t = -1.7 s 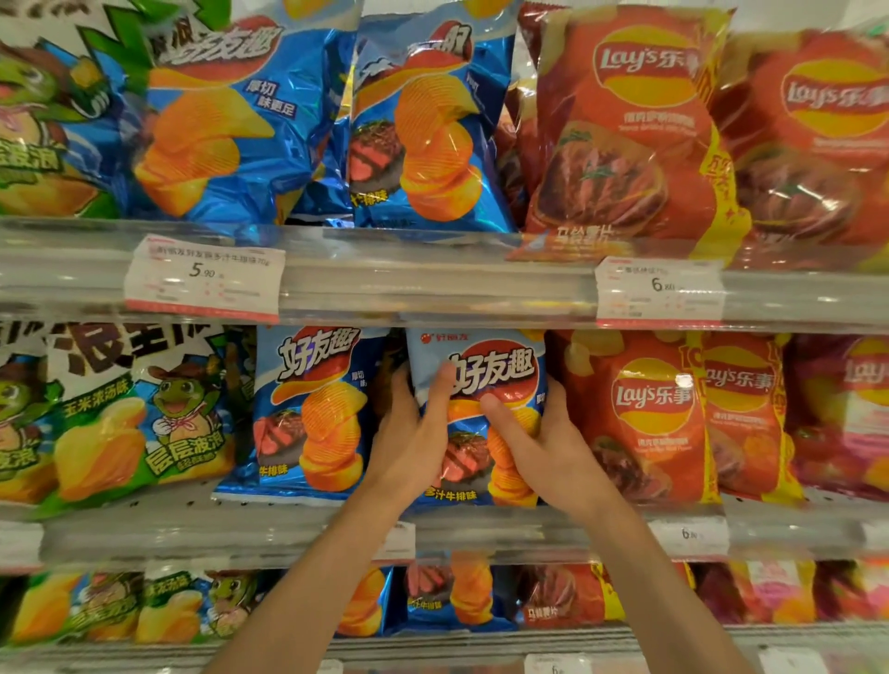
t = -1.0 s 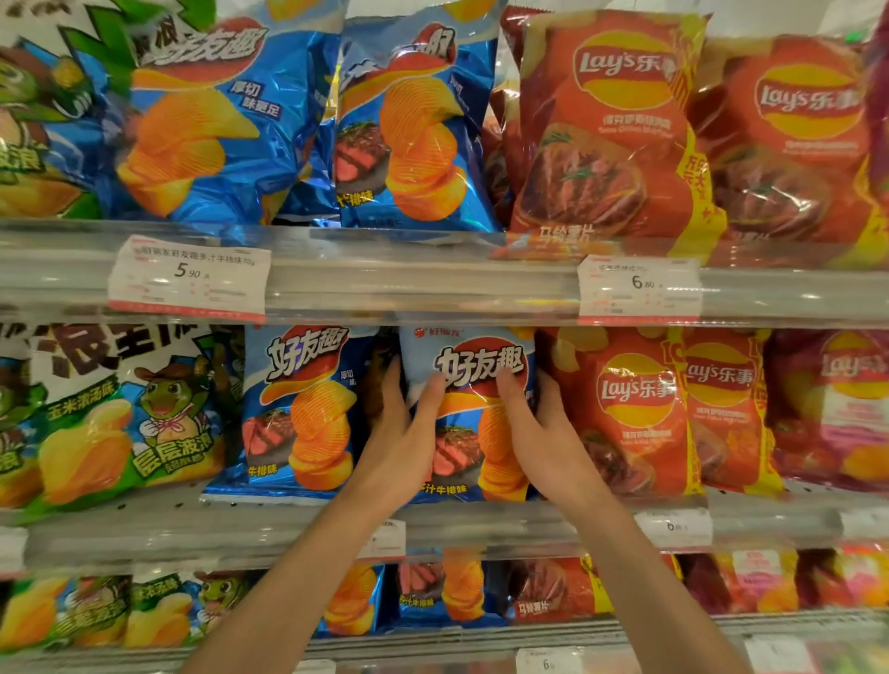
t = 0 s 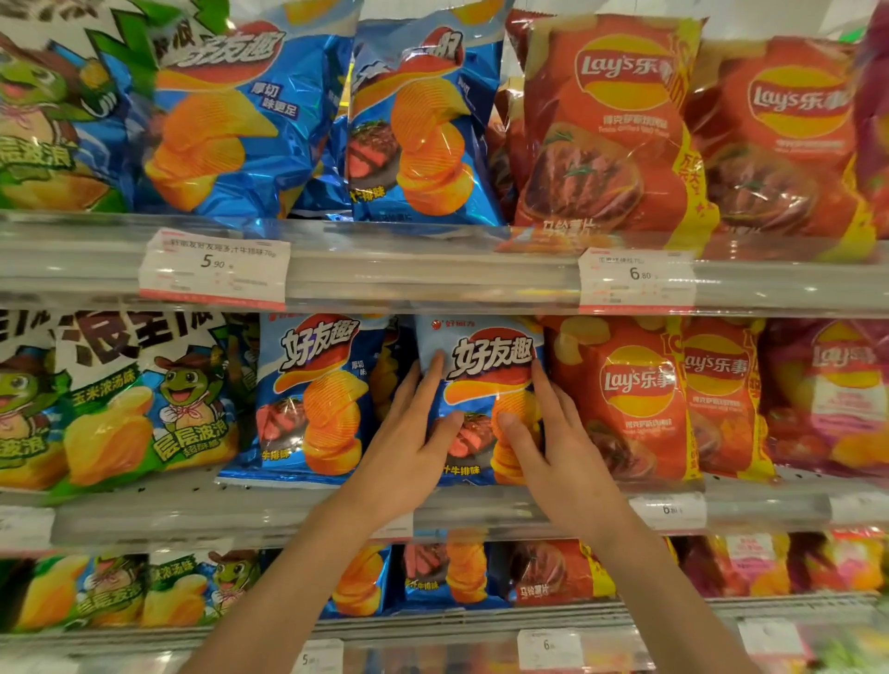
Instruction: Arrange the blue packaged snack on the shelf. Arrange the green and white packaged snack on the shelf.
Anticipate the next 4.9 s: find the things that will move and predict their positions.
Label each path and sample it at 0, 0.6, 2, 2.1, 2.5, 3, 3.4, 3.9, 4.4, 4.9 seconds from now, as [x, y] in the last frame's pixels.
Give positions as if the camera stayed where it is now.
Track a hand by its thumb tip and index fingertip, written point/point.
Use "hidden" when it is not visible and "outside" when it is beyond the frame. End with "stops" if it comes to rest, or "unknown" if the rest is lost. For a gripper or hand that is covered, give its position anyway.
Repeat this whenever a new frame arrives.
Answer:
blue chip bag: [311, 399] [311, 399] [337, 403] [331, 405] [318, 404] [316, 405] [331, 404] [321, 403] [311, 403] [311, 403]
left hand: [460, 408]/[444, 344] [302, 500]/[323, 470] [295, 342]/[271, 323] [284, 347]/[260, 321] [277, 361]/[244, 312] [294, 372]/[280, 315] [365, 403]/[360, 342] [318, 408]/[309, 352] [142, 491]/[154, 464] outside
right hand: [507, 413]/[535, 355] [485, 522]/[480, 508] [349, 347]/[387, 335] [346, 353]/[383, 338] [343, 353]/[392, 319] [356, 368]/[388, 325] [423, 386]/[471, 339] [417, 400]/[453, 358] [325, 512]/[330, 504] [214, 514]/[201, 510]

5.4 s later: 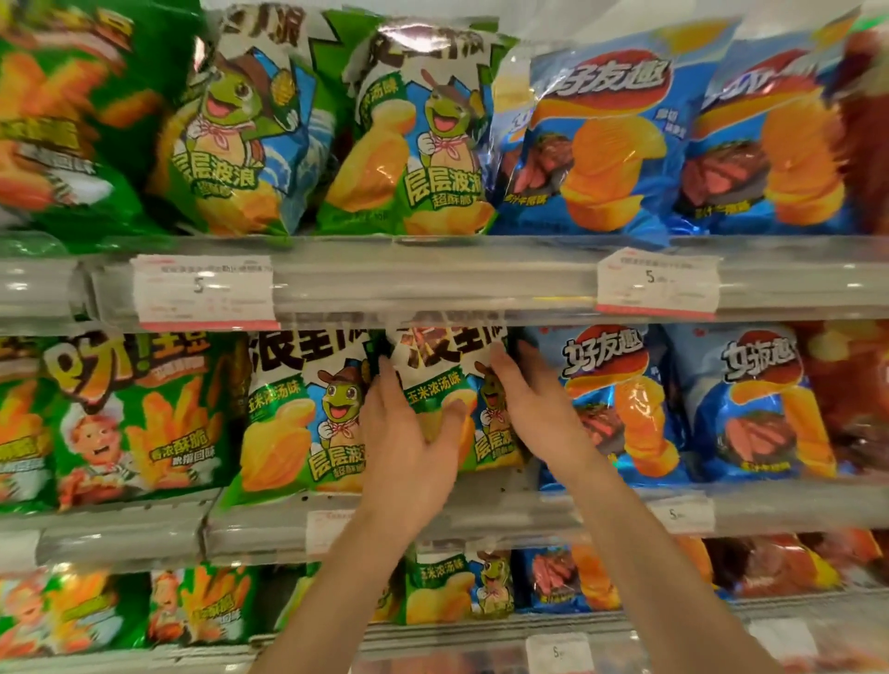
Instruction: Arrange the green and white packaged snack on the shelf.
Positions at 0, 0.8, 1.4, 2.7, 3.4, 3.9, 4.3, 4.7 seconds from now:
green and white frog snack bag: [454, 399] [469, 410] [470, 407] [474, 404] [473, 402] [486, 407] stops
left hand: [461, 397]/[383, 347] [456, 341]/[419, 332] [461, 345]/[424, 341] [505, 409]/[477, 343] [459, 377]/[415, 338] [446, 421]/[417, 371] [377, 510]/[382, 494] [263, 489]/[277, 479]
right hand: [495, 344]/[489, 340] [502, 334]/[515, 342] [505, 344]/[510, 341] [562, 399]/[592, 354] [493, 396]/[516, 342] [539, 419]/[547, 387] [547, 510]/[533, 508] [460, 508]/[444, 513]

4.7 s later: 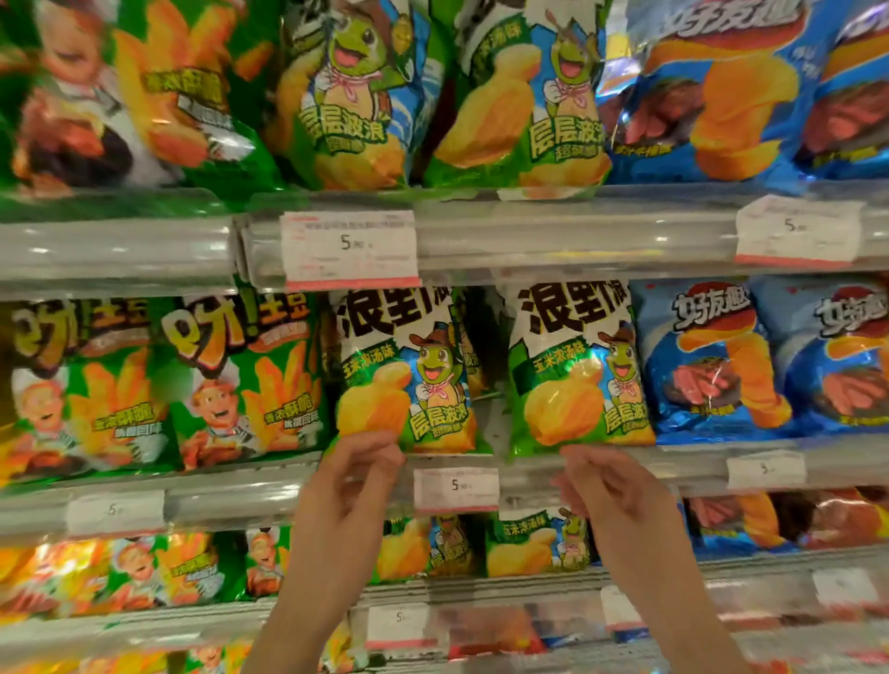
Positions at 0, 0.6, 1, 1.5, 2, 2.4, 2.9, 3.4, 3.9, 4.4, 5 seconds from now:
green and white frog snack bag: [403, 371] [412, 378] [417, 379] [417, 377] [424, 375] [444, 377] [447, 376] [436, 376] stops
green chef snack bag: [243, 378] [243, 378] [243, 378] [243, 378] [243, 378] [243, 378] [243, 378] [243, 378] [243, 378] [243, 378] [270, 383]
left hand: [392, 447]/[401, 437] [405, 326]/[366, 302] [387, 292]/[356, 296] [380, 325]/[338, 283] [399, 338]/[366, 289] [417, 341]/[373, 291] [418, 342]/[371, 289] [285, 463]/[298, 416] [166, 521]/[177, 495] [156, 444]/[137, 394] [239, 363]/[189, 324]
right hand: [571, 463]/[558, 468] [430, 310]/[474, 301] [439, 299]/[466, 296] [448, 323]/[481, 284] [435, 357]/[460, 296] [507, 346]/[529, 299] [524, 364]/[551, 312] [438, 462]/[429, 460] [392, 524]/[379, 529] [319, 448]/[317, 438] [262, 337]/[303, 321]

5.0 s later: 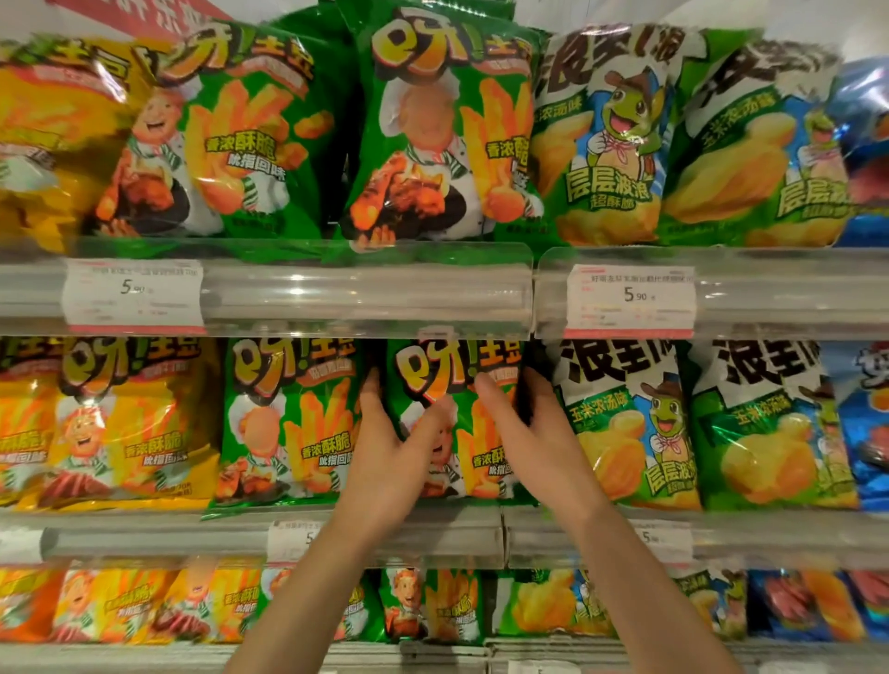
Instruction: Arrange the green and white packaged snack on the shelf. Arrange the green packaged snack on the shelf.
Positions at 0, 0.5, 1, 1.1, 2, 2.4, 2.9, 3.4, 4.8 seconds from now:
green chef snack bag: [292, 421] [292, 421] [292, 421] [292, 421] [292, 421] [292, 421] [292, 421] [300, 418] [309, 419]
left hand: [450, 399]/[380, 356] [421, 367]/[380, 344] [425, 384]/[406, 333] [425, 383]/[404, 330] [364, 511]/[363, 483] [273, 526]/[284, 512] [204, 436]/[184, 373] [259, 365]/[253, 343] [251, 384]/[244, 350]
right hand: [483, 375]/[493, 358] [491, 354]/[496, 364] [476, 405]/[505, 341] [479, 402]/[505, 339] [541, 521]/[530, 514] [461, 550]/[447, 556] [293, 449]/[329, 407] [295, 367]/[359, 356] [341, 419]/[352, 379]

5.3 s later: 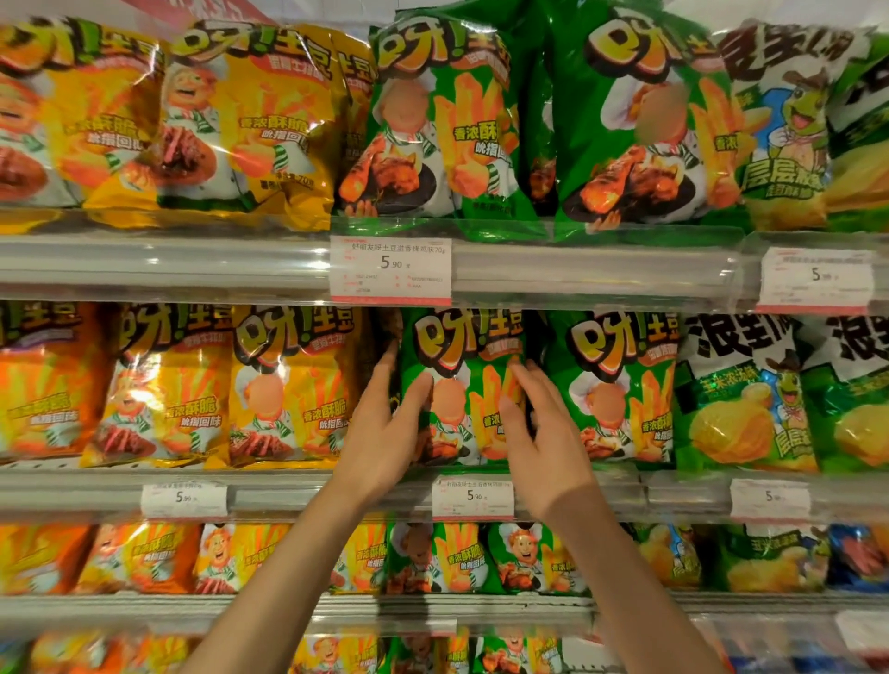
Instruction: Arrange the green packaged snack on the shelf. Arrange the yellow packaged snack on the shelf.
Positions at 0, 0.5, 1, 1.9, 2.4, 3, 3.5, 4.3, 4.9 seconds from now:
yellow chef snack bag: [294, 386] [294, 386] [294, 386] [324, 387] [329, 389] [325, 387] [318, 388] [311, 386] [311, 386]
left hand: [424, 371]/[397, 336] [335, 496]/[340, 475] [196, 430]/[196, 415] [274, 335]/[261, 325] [269, 330]/[262, 323] [286, 344]/[267, 327] [303, 364]/[250, 311] [218, 438]/[222, 389] [108, 492]/[117, 469]
right hand: [504, 397]/[508, 356] [522, 530]/[506, 537] [396, 466]/[376, 477] [340, 328]/[365, 334] [358, 337]/[390, 339] [339, 368]/[376, 332] [406, 407]/[408, 362] [328, 457]/[339, 433] [310, 522]/[303, 511]

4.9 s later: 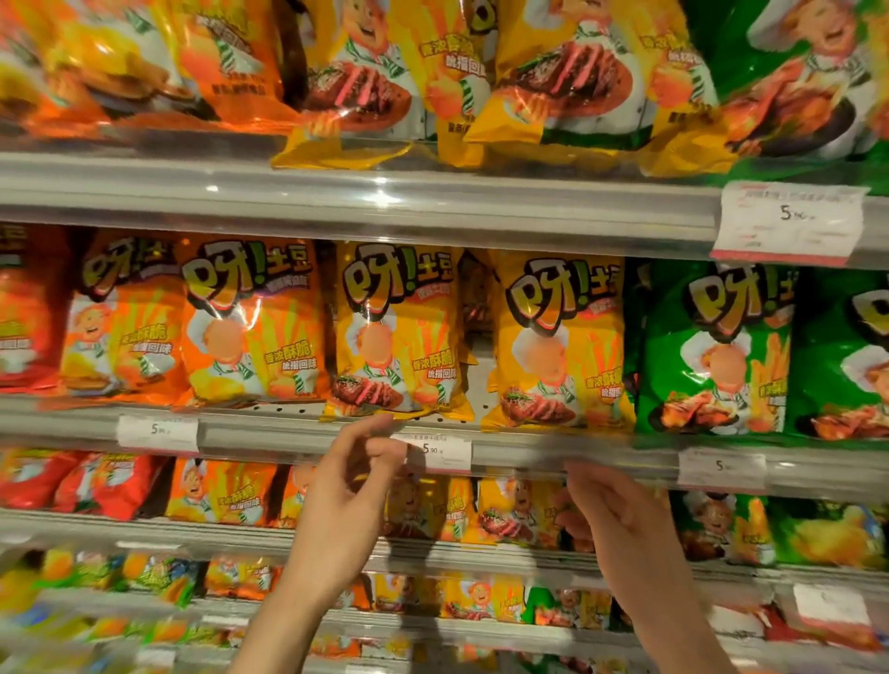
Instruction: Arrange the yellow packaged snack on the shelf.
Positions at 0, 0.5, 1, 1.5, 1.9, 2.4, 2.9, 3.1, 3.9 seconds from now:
yellow chef snack bag: [397, 331] [399, 334] [413, 340] [419, 345] [416, 342] [415, 341] [427, 339] [428, 340] [412, 336]
left hand: [399, 442]/[398, 420] [369, 320]/[326, 291] [386, 282]/[368, 294] [387, 286]/[361, 284] [374, 298]/[350, 259] [376, 311]/[368, 272] [421, 317]/[376, 261] [422, 320]/[377, 262] [238, 423]/[244, 407]
right hand: [573, 483]/[562, 472] [437, 370]/[445, 351] [421, 283]/[473, 286] [430, 292]/[491, 298] [426, 313]/[467, 286] [441, 339]/[451, 325] [513, 346]/[557, 308] [509, 348]/[552, 307] [407, 458]/[405, 452]

